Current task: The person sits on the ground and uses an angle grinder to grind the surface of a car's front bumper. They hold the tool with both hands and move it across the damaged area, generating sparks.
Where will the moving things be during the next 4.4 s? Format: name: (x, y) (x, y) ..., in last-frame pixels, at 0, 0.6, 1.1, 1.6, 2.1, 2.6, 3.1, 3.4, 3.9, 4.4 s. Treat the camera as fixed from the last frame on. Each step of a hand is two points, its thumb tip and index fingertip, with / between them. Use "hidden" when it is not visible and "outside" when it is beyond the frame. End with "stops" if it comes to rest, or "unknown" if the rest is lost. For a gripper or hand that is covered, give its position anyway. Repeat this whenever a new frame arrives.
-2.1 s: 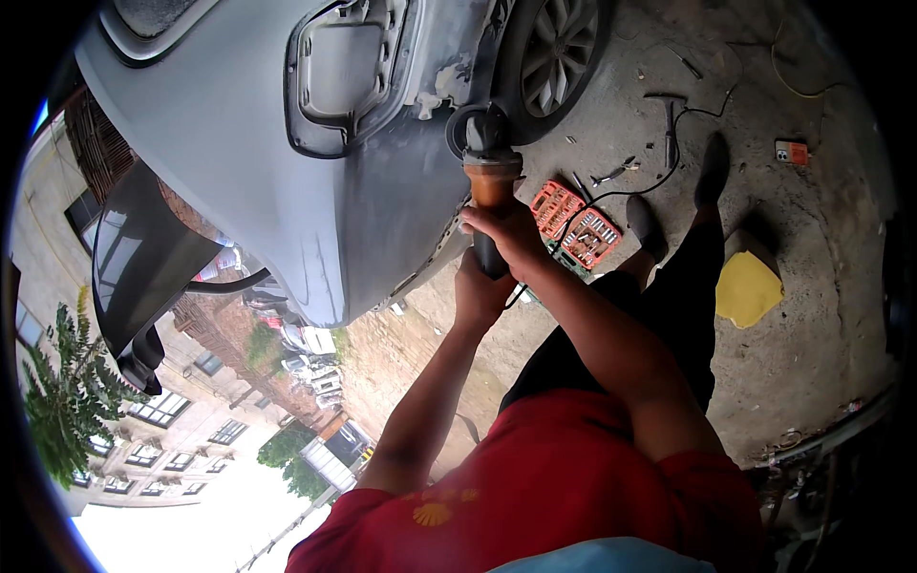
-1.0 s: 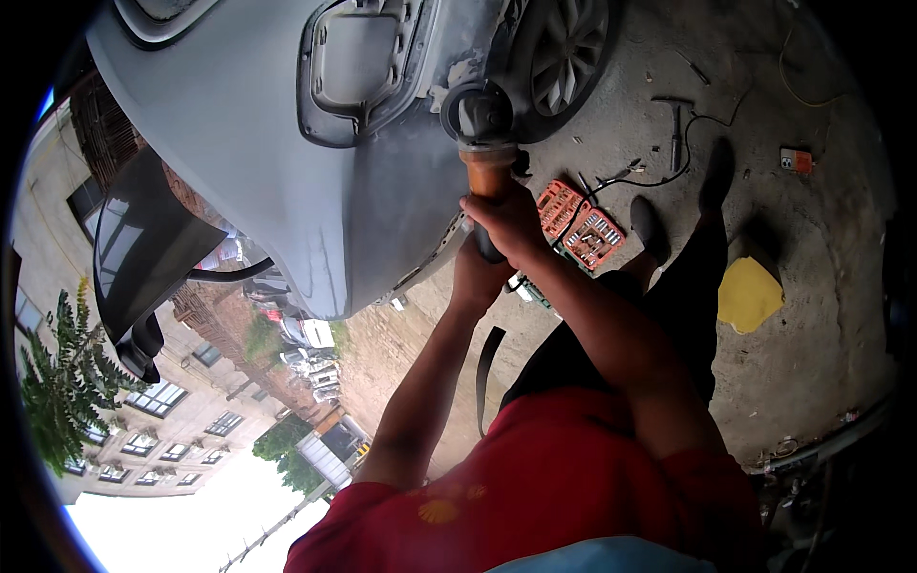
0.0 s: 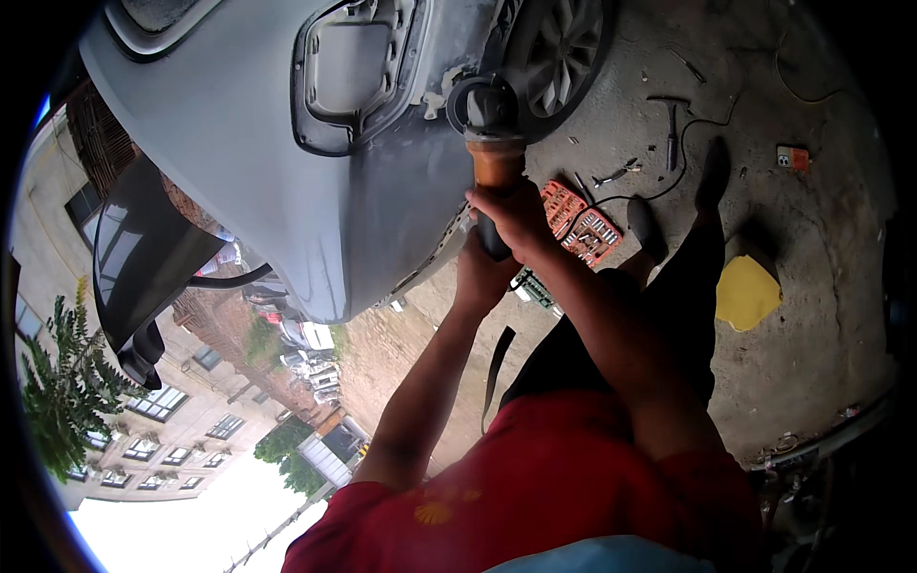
orange and black angle grinder: (496, 163) (502, 182) (499, 176) (496, 172) (496, 187) (490, 185) (478, 178) (482, 178) (485, 195) (487, 197)
left hand: (528, 254)/(497, 238) (527, 270)/(499, 244) (525, 268)/(500, 241) (455, 229)/(492, 230) (462, 234)/(494, 235) (455, 234)/(487, 231) (446, 234)/(482, 237) (449, 233)/(484, 241) (452, 238)/(484, 242) (453, 241)/(486, 242)
right hand: (468, 199)/(473, 200) (475, 207)/(479, 206) (471, 203)/(473, 203) (468, 205)/(472, 206) (468, 210)/(475, 212) (463, 213)/(471, 216) (453, 213)/(462, 217) (456, 212)/(462, 214) (459, 218)/(464, 218) (462, 222)/(467, 221)

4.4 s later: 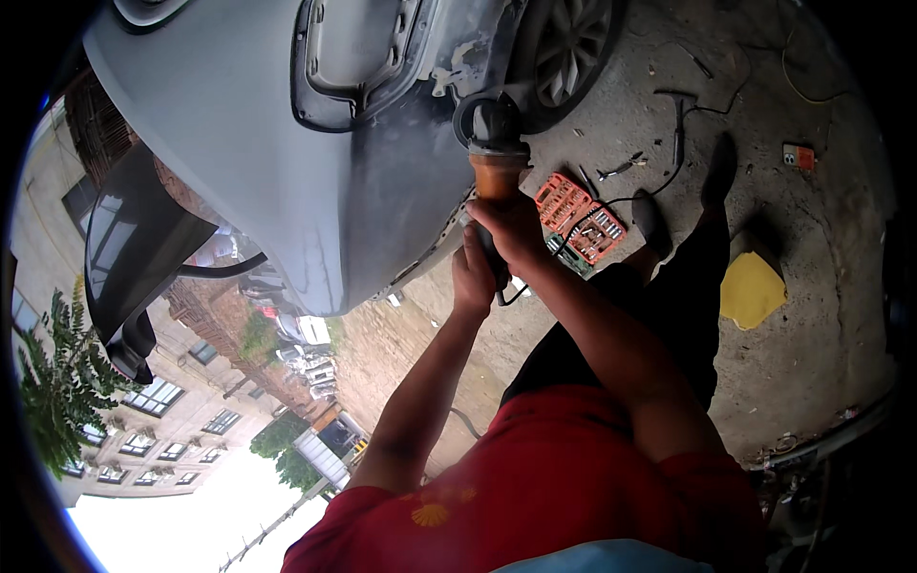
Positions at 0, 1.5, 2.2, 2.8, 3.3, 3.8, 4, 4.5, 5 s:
orange and black angle grinder: (496, 179) (501, 169) (503, 187) (499, 187) (507, 167) (505, 182) (507, 166) (508, 158) (505, 167)
left hand: (459, 224)/(492, 227) (463, 221)/(494, 233) (494, 235)/(506, 261) (488, 239)/(498, 266) (495, 220)/(499, 247) (490, 232)/(499, 259) (494, 219)/(500, 248) (495, 211)/(501, 237) (491, 221)/(501, 245)
right hand: (469, 204)/(475, 204) (475, 197)/(475, 204) (480, 207)/(478, 213) (474, 212)/(475, 219) (481, 193)/(479, 198) (478, 205)/(476, 210) (481, 192)/(478, 194) (479, 183)/(478, 189) (477, 193)/(478, 197)

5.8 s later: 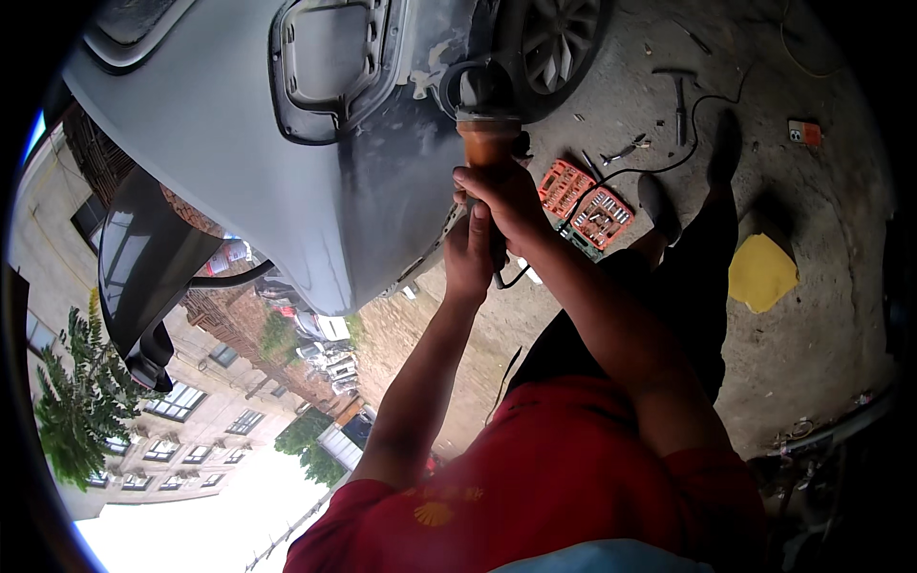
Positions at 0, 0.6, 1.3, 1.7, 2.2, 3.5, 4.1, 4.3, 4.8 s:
orange and black angle grinder: (487, 148) (486, 186) (476, 151) (486, 147) (493, 164) (488, 196) (607, 187) (662, 188) (600, 191)
left hand: (471, 204)/(496, 237) (474, 240)/(501, 267) (463, 212)/(491, 234) (470, 207)/(494, 233) (483, 221)/(504, 235) (475, 244)/(497, 269) (611, 286)/(589, 255) (662, 302)/(631, 254) (615, 292)/(580, 259)
right hand: (459, 173)/(464, 177) (461, 215)/(465, 221) (449, 184)/(453, 187) (454, 177)/(459, 181) (466, 190)/(470, 199) (464, 222)/(468, 225) (584, 213)/(576, 209) (639, 220)/(634, 210) (572, 227)/(568, 222)

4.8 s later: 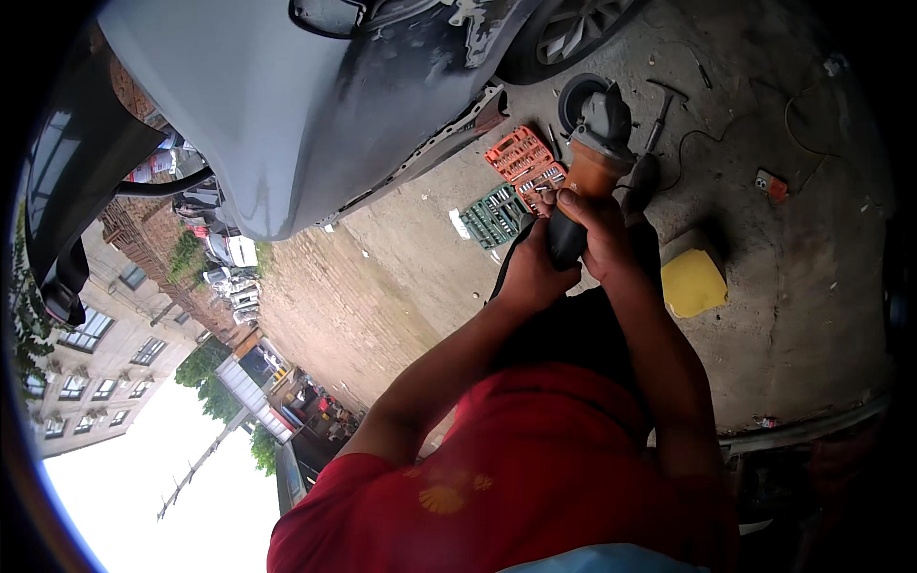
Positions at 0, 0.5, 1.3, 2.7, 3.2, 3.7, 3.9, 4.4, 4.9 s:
orange and black angle grinder: (593, 169) (480, 151) (472, 134) (469, 109) (471, 119) (468, 135) (476, 120) (470, 131) (454, 149)
left hand: (579, 265)/(549, 226) (480, 233)/(459, 210) (463, 211)/(442, 183) (457, 198)/(441, 176) (464, 203)/(440, 179) (463, 218)/(444, 194) (467, 205)/(447, 183) (458, 214)/(442, 192) (447, 232)/(433, 211)
right hand: (564, 195)/(557, 188) (450, 174)/(452, 172) (443, 148)/(437, 152) (434, 128)/(431, 135) (438, 135)/(435, 137) (436, 148)/(433, 151) (442, 133)/(440, 134) (437, 144)/(436, 147) (421, 166)/(422, 169)

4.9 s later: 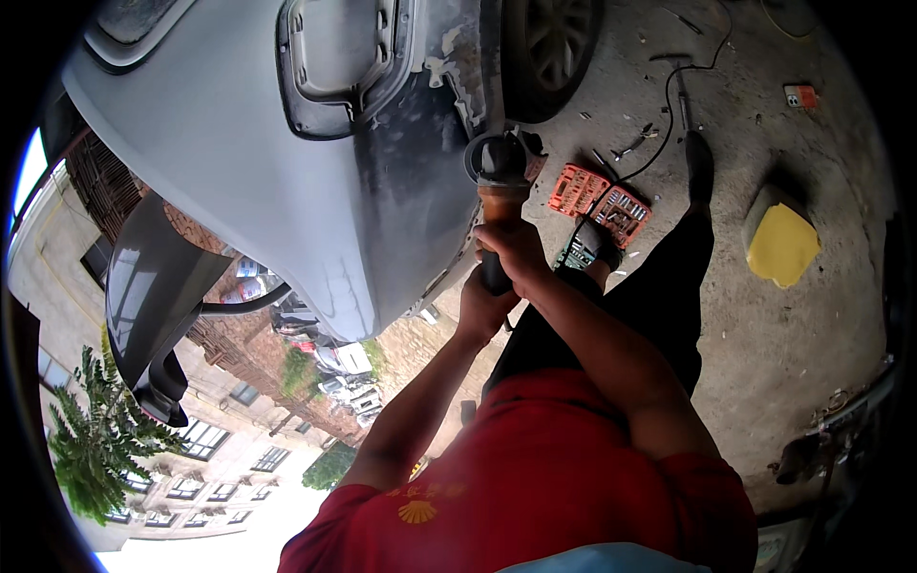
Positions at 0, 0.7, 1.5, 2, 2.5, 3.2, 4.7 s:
orange and black angle grinder: (500, 205) (498, 192) (502, 195) (503, 171) (499, 181) (490, 186) (485, 184)
left hand: (523, 287)/(504, 271) (524, 275)/(505, 258) (526, 279)/(507, 261) (527, 261)/(510, 247) (521, 270)/(504, 254) (515, 270)/(497, 255) (509, 268)/(496, 253)
right hand: (474, 231)/(477, 234) (471, 219)/(474, 223) (474, 218)/(477, 222) (474, 198)/(478, 201) (469, 209)/(474, 216) (463, 212)/(469, 218) (458, 211)/(464, 217)

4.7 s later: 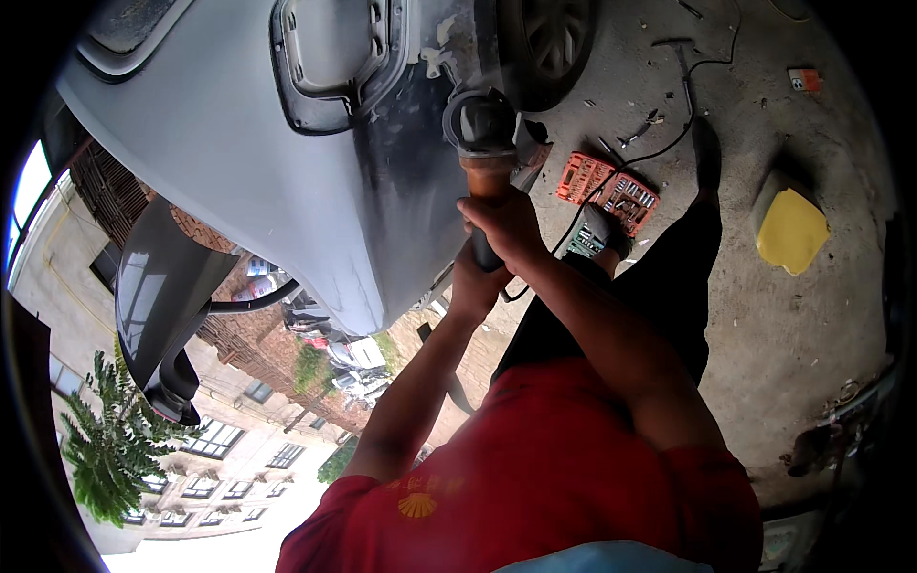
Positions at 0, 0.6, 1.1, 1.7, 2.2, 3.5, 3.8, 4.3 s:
orange and black angle grinder: (487, 178) (492, 208) (492, 192) (491, 211) (505, 214) (514, 172) (516, 177) (514, 181)
left hand: (515, 261)/(501, 247) (519, 285)/(503, 268) (518, 277)/(504, 261) (516, 286)/(501, 270) (523, 291)/(512, 277) (543, 258)/(531, 244) stops
right hand: (461, 205)/(468, 212) (466, 231)/(473, 236) (467, 220)/(473, 226) (468, 232)/(474, 244) (476, 237)/(483, 242) (494, 198)/(500, 209) stops

